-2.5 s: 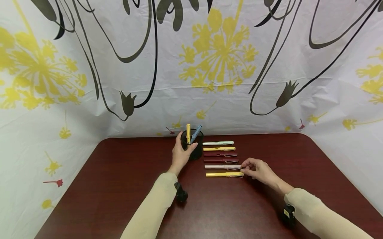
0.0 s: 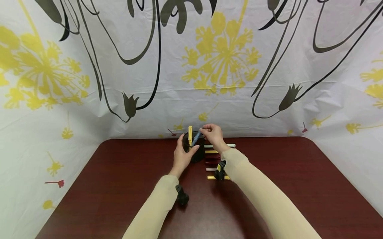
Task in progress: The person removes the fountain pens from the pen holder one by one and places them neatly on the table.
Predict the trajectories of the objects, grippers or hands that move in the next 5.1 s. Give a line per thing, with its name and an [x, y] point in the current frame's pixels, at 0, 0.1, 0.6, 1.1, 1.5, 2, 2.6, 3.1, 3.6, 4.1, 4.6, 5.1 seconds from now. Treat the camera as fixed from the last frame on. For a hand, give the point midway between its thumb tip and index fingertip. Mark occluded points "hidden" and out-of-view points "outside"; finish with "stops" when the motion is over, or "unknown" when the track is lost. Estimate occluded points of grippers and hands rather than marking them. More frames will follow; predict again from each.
blue fountain pen: [196, 138] [196, 138] [196, 138] [197, 138] [200, 133] [213, 129] [230, 152] [227, 171] [226, 179] [226, 182] stops
right hand: [205, 128] [205, 128] [205, 130] [206, 129] [214, 124] [232, 124] [252, 146] [247, 163] [247, 174] [246, 180] [247, 183] [247, 186]

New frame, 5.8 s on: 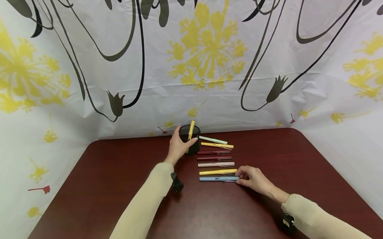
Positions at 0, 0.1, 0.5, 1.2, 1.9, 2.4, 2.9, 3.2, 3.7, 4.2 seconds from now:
yellow fountain pen: [190, 133] [190, 133] [190, 133] [190, 133] [190, 133] [190, 133] [190, 133] [183, 138] stops
right hand: [240, 179] [240, 180] [240, 179] [240, 179] [239, 174] [213, 132] [195, 124] [191, 123] stops

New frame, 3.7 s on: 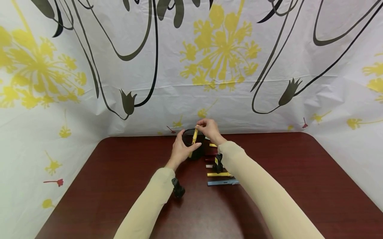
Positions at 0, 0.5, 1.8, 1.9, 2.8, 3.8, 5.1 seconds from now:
yellow fountain pen: [194, 139] [194, 139] [232, 151] [232, 155] [229, 184] [230, 188] [230, 190]
right hand: [200, 125] [202, 125] [253, 146] [253, 150] [250, 178] [250, 189] [249, 191]

